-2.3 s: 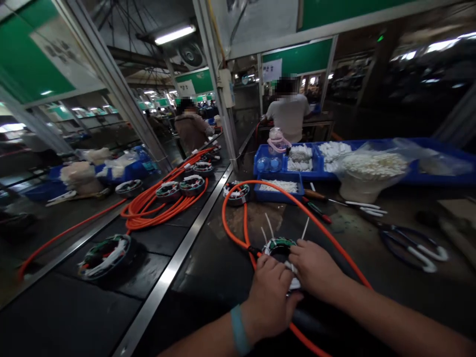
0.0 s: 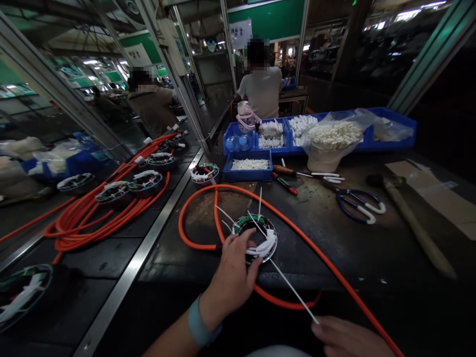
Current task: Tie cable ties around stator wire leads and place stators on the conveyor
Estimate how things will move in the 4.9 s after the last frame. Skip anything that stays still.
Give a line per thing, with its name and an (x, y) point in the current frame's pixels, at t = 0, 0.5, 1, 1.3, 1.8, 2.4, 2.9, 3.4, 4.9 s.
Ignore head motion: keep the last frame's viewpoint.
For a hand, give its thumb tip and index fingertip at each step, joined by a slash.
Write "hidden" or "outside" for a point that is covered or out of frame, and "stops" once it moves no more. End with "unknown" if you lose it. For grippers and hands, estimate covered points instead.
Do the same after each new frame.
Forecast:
wired stator with orange cable: (255, 238) (254, 238) (255, 238) (254, 238) (253, 240) (252, 240) (246, 245) (245, 247) (252, 241)
white cable tie: hidden (278, 276) (267, 257) (267, 254) (263, 238) (261, 237) (260, 241) (260, 236) (257, 228)
left hand: (256, 258)/(256, 231) (258, 258)/(258, 230) (257, 258)/(256, 226) (258, 259)/(270, 247) (258, 259)/(270, 246) (258, 260)/(269, 246) (256, 266)/(267, 251) (259, 270)/(267, 257) (262, 268)/(251, 256)

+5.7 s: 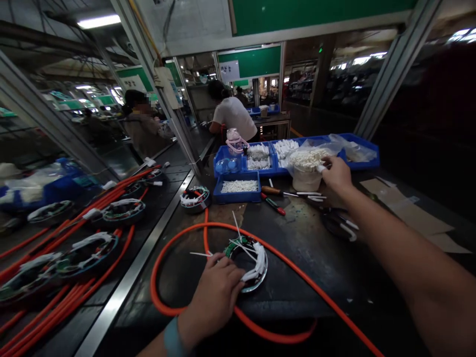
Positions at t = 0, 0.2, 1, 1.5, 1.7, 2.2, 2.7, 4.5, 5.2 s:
wired stator with orange cable: (246, 264) (247, 265) (248, 264) (248, 263) (247, 264) (246, 264) (240, 262) (245, 270) (245, 273)
white cable tie: hidden hidden (257, 338) (242, 296) (245, 304) (244, 295) (238, 280) (244, 267) (244, 267)
blue-handled cutters with white tips: (336, 221) (336, 221) (336, 221) (336, 221) (336, 221) (336, 221) (336, 221) (333, 279) (302, 272)
left hand: (241, 282)/(250, 281) (239, 285)/(253, 269) (237, 289)/(247, 260) (239, 289)/(249, 279) (239, 291)/(250, 283) (237, 293)/(250, 283) (238, 296)/(240, 293) (247, 304)/(246, 282) (239, 253)/(238, 250)
right hand: (323, 167)/(323, 161) (319, 172)/(319, 168) outside (256, 315)/(248, 309) (256, 322)/(250, 307) (250, 300)/(249, 298) (238, 289)/(245, 297) (323, 272)/(305, 253) (302, 256)/(290, 255)

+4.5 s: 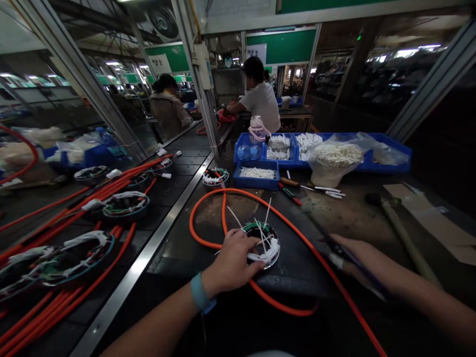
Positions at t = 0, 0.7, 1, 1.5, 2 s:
blue-handled cutters with white tips: (350, 260) (318, 251) (301, 243) (290, 236) (284, 236)
bunch of white cable tie offcuts: hidden hidden (268, 206) (228, 207) (221, 209)
left hand: (264, 268)/(264, 251) (260, 226)/(260, 224) (268, 216)/(272, 206) (232, 214)/(234, 199) (226, 214)/(231, 210)
right hand: (337, 255)/(321, 237) (317, 239)/(305, 237) (299, 232)/(289, 227) (291, 227)/(282, 223) (284, 226)/(273, 223)

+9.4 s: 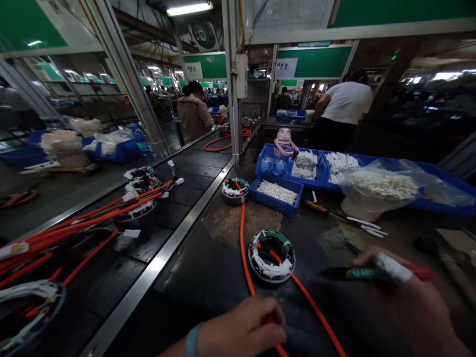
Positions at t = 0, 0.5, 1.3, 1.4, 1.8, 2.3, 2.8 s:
red and green marker pen: (376, 273) (298, 241) (247, 175) (246, 175) (256, 181) (302, 268) (314, 299)
red marker cap: (271, 320) (217, 246) (224, 250) (225, 249) (221, 245) (250, 268) (275, 288)
left hand: (291, 336)/(287, 331) (224, 246)/(225, 239) (228, 254)/(232, 247) (228, 255)/(232, 247) (226, 251)/(229, 242) (253, 275)/(255, 265) (274, 290)/(280, 283)
right hand: (356, 260)/(342, 269) (286, 235)/(285, 235) (241, 176)/(244, 176) (239, 176)/(240, 176) (252, 178)/(254, 180) (306, 261)/(296, 265) (313, 284)/(301, 293)

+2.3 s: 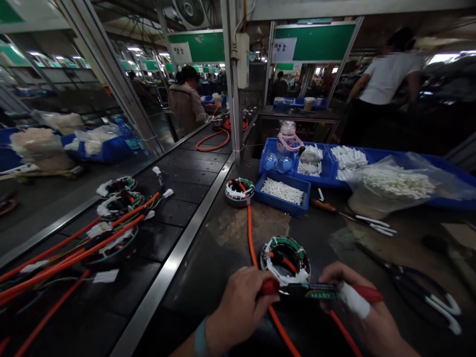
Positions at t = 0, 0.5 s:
red and green marker pen: (331, 292) (349, 325)
red marker cap: (269, 288) (309, 318)
left hand: (274, 295)/(273, 282) (300, 314)/(305, 304)
right hand: (339, 287)/(322, 286) (344, 308)/(328, 314)

